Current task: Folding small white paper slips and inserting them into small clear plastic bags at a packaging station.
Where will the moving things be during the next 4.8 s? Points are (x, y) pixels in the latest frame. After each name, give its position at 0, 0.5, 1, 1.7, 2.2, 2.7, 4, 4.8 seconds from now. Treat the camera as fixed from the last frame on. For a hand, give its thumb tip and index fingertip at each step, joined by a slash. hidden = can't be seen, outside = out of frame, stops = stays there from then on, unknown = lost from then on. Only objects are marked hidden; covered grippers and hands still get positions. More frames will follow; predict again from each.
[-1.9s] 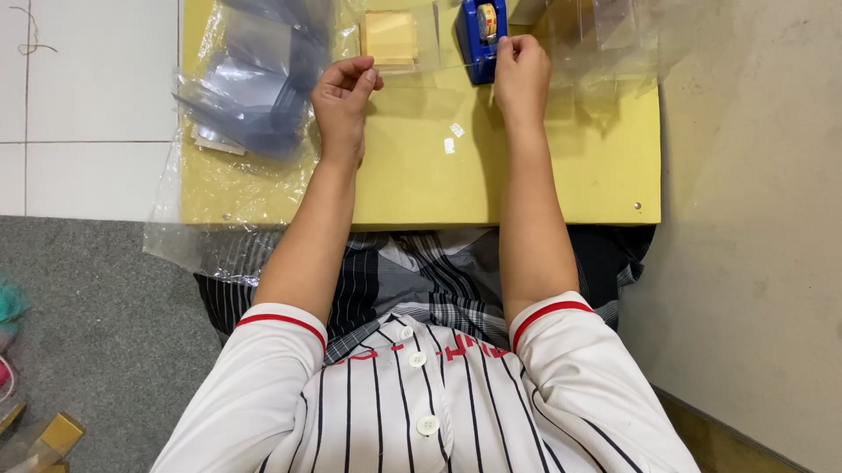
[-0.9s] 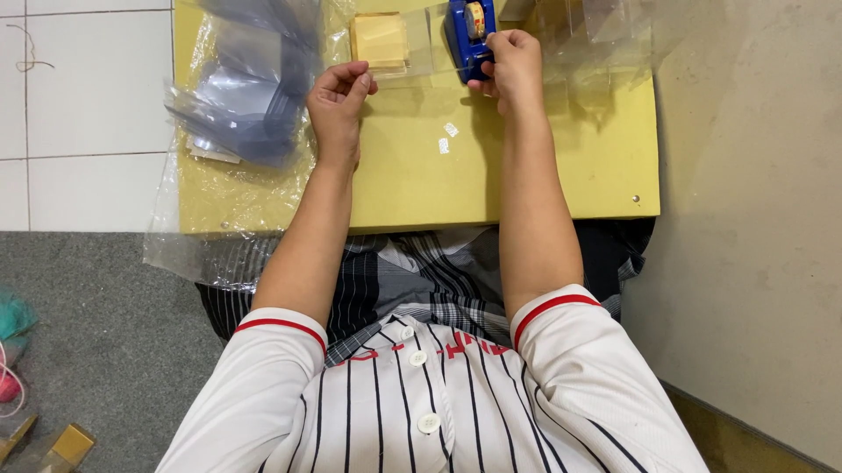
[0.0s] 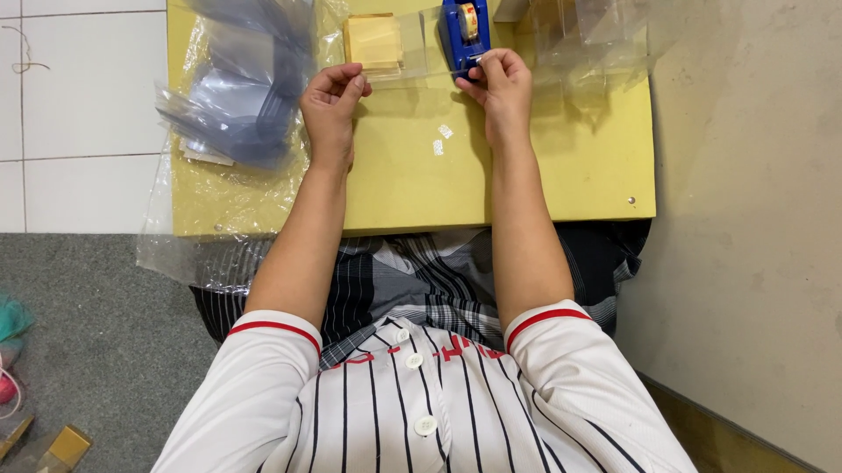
right hand: (485, 52)/(483, 63) (484, 63)/(479, 70) (486, 66)/(480, 76) (488, 67)/(486, 75) (492, 65)/(484, 71) (384, 86)/(383, 88) (377, 83)/(375, 80) (375, 84)/(374, 78)

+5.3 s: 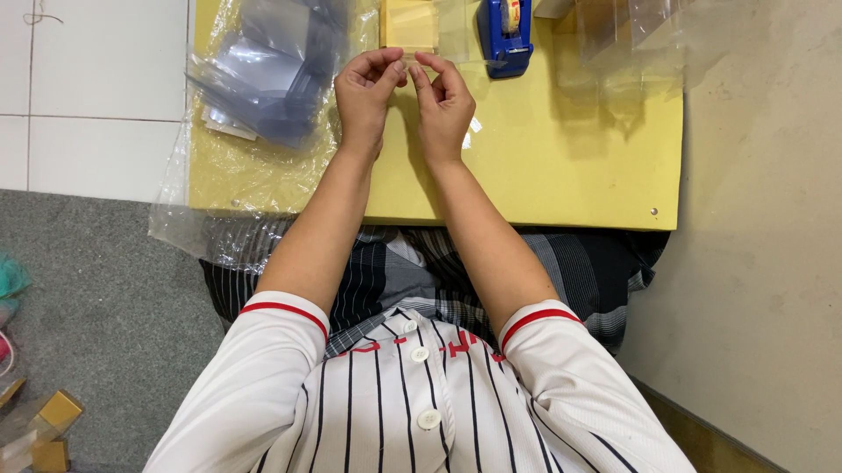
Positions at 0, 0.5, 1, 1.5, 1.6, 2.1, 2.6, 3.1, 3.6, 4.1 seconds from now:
clear plastic folding box: (441, 34) (440, 33) (440, 31) (440, 31) (441, 31) (440, 32) (437, 34) (436, 35) (433, 47) (431, 51)
left hand: (405, 63)/(401, 51) (403, 63)/(398, 51) (403, 63)/(401, 51) (405, 63)/(404, 54) (407, 62)/(404, 54) (406, 65)/(392, 37) (400, 60)/(380, 35) (398, 59)/(378, 44) (400, 63)/(385, 45) (422, 79)/(405, 62)
right hand: (414, 68)/(415, 57) (414, 72)/(418, 64) (417, 68)/(407, 63) (416, 69)/(409, 51) (416, 69)/(410, 50) (415, 73)/(411, 50) (426, 76)/(425, 50) (457, 71)/(467, 42) (455, 77)/(488, 24) (454, 76)/(476, 36)

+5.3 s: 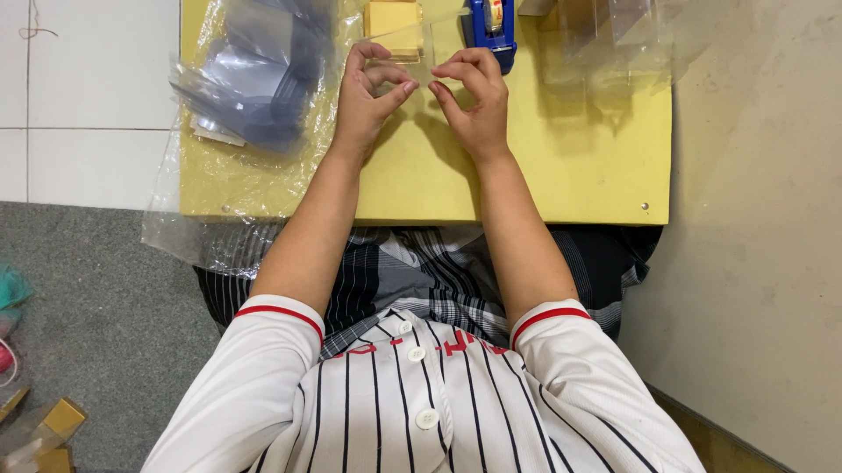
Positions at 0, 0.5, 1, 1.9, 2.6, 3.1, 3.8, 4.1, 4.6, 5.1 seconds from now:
right hand: (432, 79)/(434, 73) (427, 84)/(434, 76) (429, 84)/(434, 77) (429, 90)/(449, 49) (522, 23)/(512, 14) (515, 22)/(502, 39) (509, 28)/(505, 43) (510, 31)/(504, 43) (510, 33)/(507, 39) (514, 40)/(506, 44)

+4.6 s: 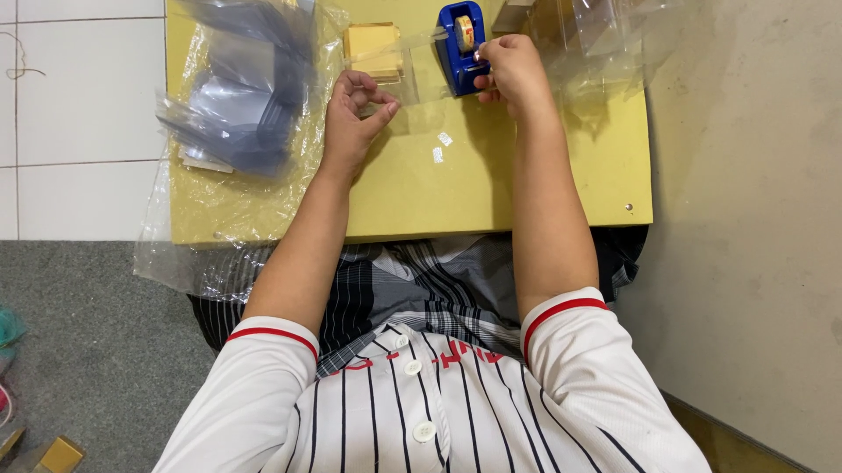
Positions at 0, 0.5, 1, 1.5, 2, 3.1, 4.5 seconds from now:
right hand: (483, 48)/(481, 55) (488, 55)/(480, 60) (487, 51)/(479, 63) (480, 65)/(474, 77) (477, 73)/(468, 85) (479, 75)/(472, 86) (476, 80)/(475, 90)

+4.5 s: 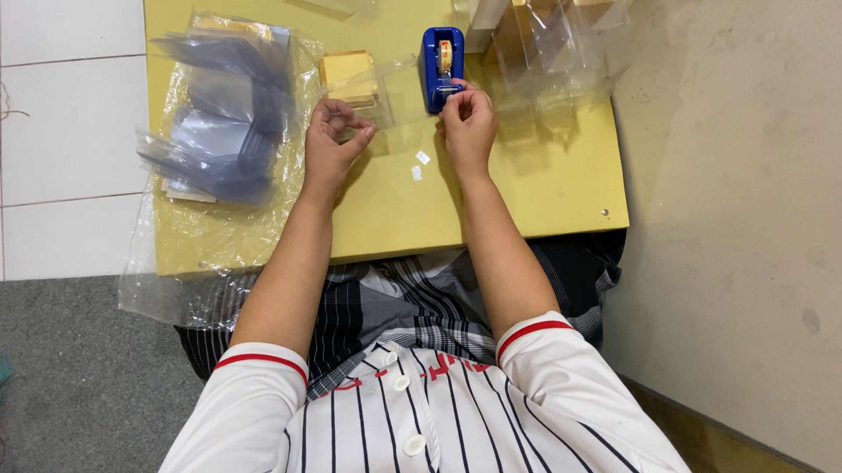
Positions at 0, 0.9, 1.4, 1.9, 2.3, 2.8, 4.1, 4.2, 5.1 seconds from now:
right hand: (449, 99)/(449, 109) (450, 100)/(451, 107) (451, 100)/(452, 109) (451, 102)/(453, 110) (443, 105)/(440, 112) (382, 117)/(380, 125) (380, 123)/(382, 122) stops

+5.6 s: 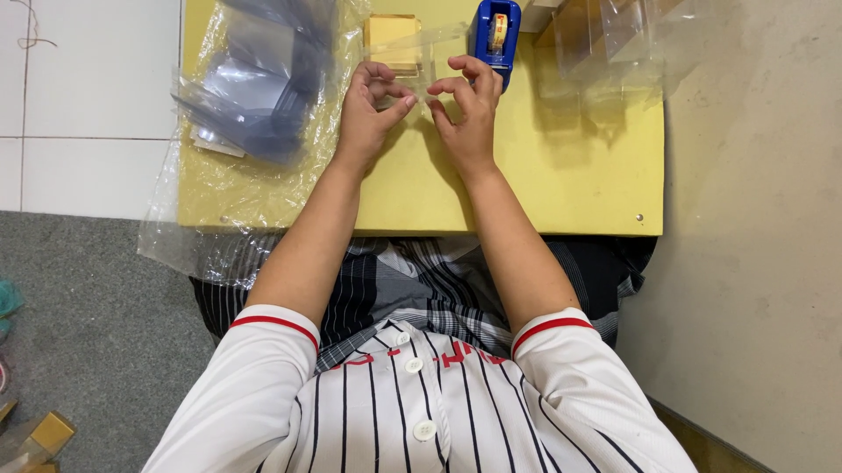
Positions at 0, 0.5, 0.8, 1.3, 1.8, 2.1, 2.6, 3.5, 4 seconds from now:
clear plastic folding box: (418, 62) (417, 58) (417, 58) (418, 58) (403, 46) (413, 52) (399, 57) (405, 63) (421, 57)
left hand: (415, 99)/(391, 78) (412, 96)/(387, 75) (413, 96)/(388, 76) (413, 98)/(390, 76) (407, 89)/(386, 73) (400, 90)/(390, 80) (420, 108)/(417, 66) (426, 123)/(423, 60) (402, 106)/(423, 95)
right hand: (432, 95)/(432, 91) (438, 98)/(424, 110) (443, 98)/(425, 103) (441, 106)/(417, 97) (440, 98)/(440, 61) (420, 86)/(426, 73) (423, 67)/(420, 50) (431, 62)/(426, 50) (451, 55)/(456, 17)

